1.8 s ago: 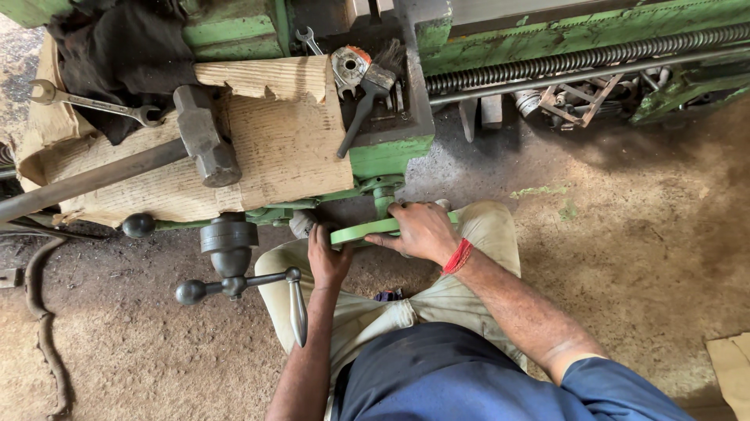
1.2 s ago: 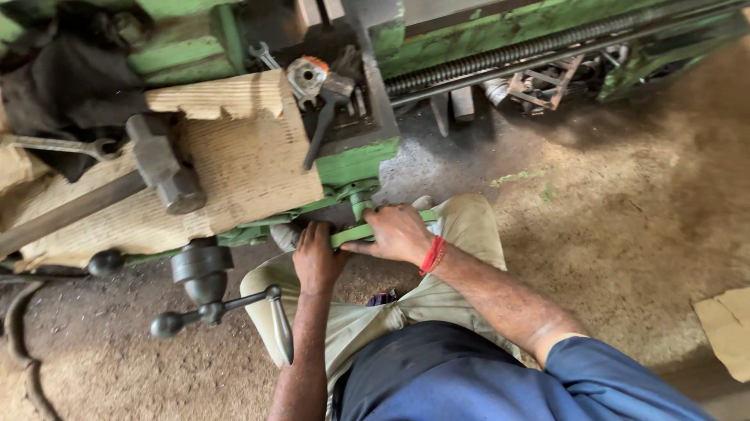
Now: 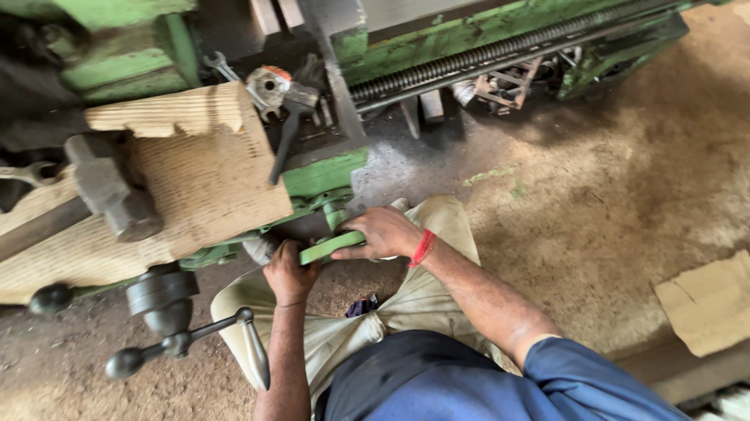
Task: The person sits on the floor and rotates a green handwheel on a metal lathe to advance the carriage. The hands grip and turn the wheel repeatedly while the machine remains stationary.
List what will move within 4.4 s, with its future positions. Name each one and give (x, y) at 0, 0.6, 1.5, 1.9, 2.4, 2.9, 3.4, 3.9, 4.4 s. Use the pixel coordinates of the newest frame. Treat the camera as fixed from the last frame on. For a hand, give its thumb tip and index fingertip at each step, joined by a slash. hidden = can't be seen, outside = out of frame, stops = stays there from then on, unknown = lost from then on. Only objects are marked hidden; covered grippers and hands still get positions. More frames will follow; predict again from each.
green handwheel: (348, 242) (349, 239) (338, 241) (333, 250) (333, 249) (335, 247) (337, 247) (347, 242) (350, 241)
right hand: (336, 261)/(347, 237) (331, 262)/(340, 234) (317, 261)/(330, 230) (311, 269)/(322, 245) (312, 270)/(322, 244) (313, 268)/(323, 243) (311, 270)/(321, 242) (317, 264)/(332, 239) (317, 267)/(331, 239)

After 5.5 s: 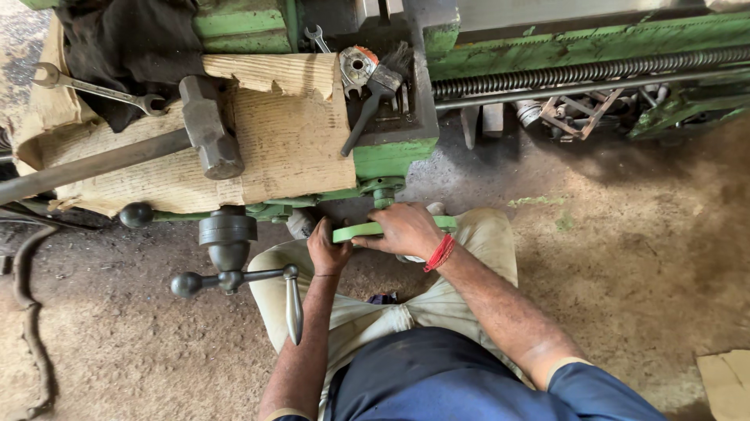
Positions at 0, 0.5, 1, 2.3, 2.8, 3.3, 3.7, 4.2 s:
right hand: (356, 246)/(378, 226) (354, 246)/(378, 227) (354, 247)/(380, 227) (351, 246)/(375, 227) (341, 248)/(365, 229) (337, 249)/(359, 229) (337, 248)/(363, 229) (344, 243)/(362, 219)

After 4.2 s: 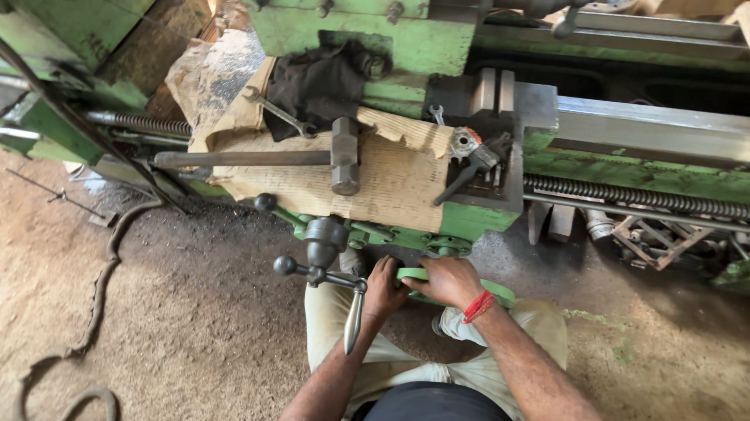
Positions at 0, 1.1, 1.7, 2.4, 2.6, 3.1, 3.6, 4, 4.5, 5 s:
right hand: (405, 283)/(425, 268) (436, 297)/(450, 278) (426, 293)/(450, 285) (423, 294)/(448, 281) (423, 293)/(447, 281) (420, 291)/(445, 282) stops

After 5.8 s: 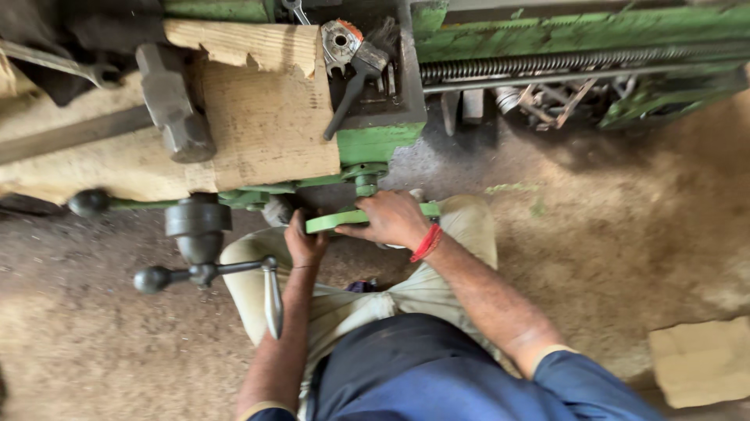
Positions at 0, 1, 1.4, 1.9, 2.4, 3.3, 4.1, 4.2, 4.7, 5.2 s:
left hand: (322, 214)/(311, 217) (323, 223)/(311, 218) (342, 239)/(314, 212) (349, 227)/(327, 199) (339, 218)/(307, 200) (337, 226)/(314, 207) (334, 226)/(315, 206) (336, 227)/(320, 211) stops
right hand: (340, 234)/(367, 217) (330, 239)/(360, 217) (340, 234)/(369, 217) (337, 222)/(348, 196) (354, 227)/(366, 204) (373, 232)/(392, 214) (369, 235)/(389, 217) (368, 236)/(389, 220) (366, 239)/(387, 226) (362, 238)/(383, 224)

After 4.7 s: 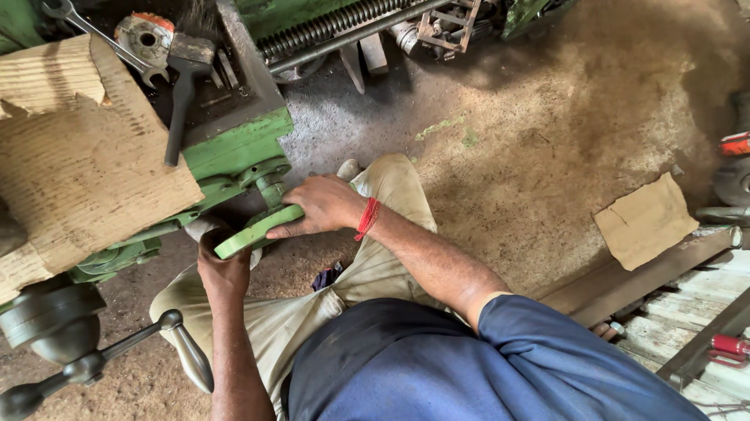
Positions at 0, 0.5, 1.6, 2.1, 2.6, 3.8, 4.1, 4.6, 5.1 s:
left hand: (247, 238)/(226, 231) (245, 239)/(228, 232) (243, 238)/(227, 233) (242, 237)/(226, 233) (244, 237)/(226, 233) (244, 240)/(229, 234) (243, 240)/(230, 234) (243, 240)/(230, 230) (239, 233)/(205, 227)
right hand: (276, 244)/(302, 218) (271, 246)/(298, 218) (266, 249)/(288, 217) (263, 251)/(290, 218) (262, 252)/(291, 219) (260, 252)/(296, 218) (259, 252)/(296, 218) (256, 251)/(289, 219) (251, 247)/(283, 213)

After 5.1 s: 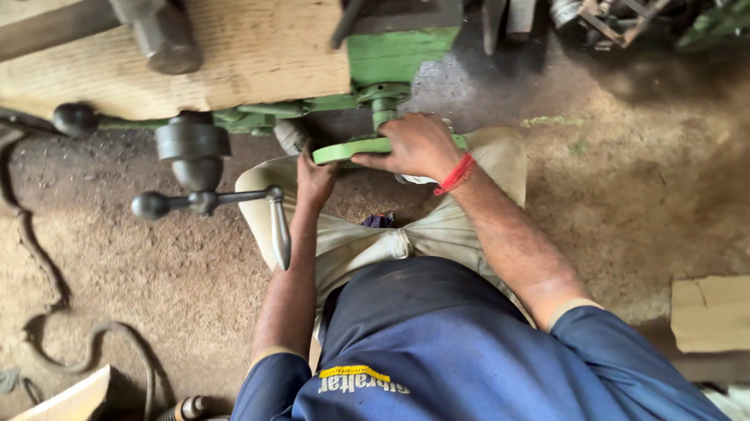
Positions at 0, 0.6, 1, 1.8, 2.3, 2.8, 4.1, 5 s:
left hand: (338, 152)/(311, 135) (339, 153)/(310, 137) (339, 155)/(312, 139) (341, 154)/(314, 135) (344, 156)/(321, 133) (346, 155)/(325, 133) (346, 142)/(332, 147) (343, 139)/(326, 151)
right hand: (358, 165)/(393, 147) (353, 167)/(390, 146) (351, 167)/(383, 148) (351, 165)/(389, 144) (349, 165)/(389, 149) (348, 165)/(386, 149) (361, 173)/(382, 148) (396, 169)/(408, 130)

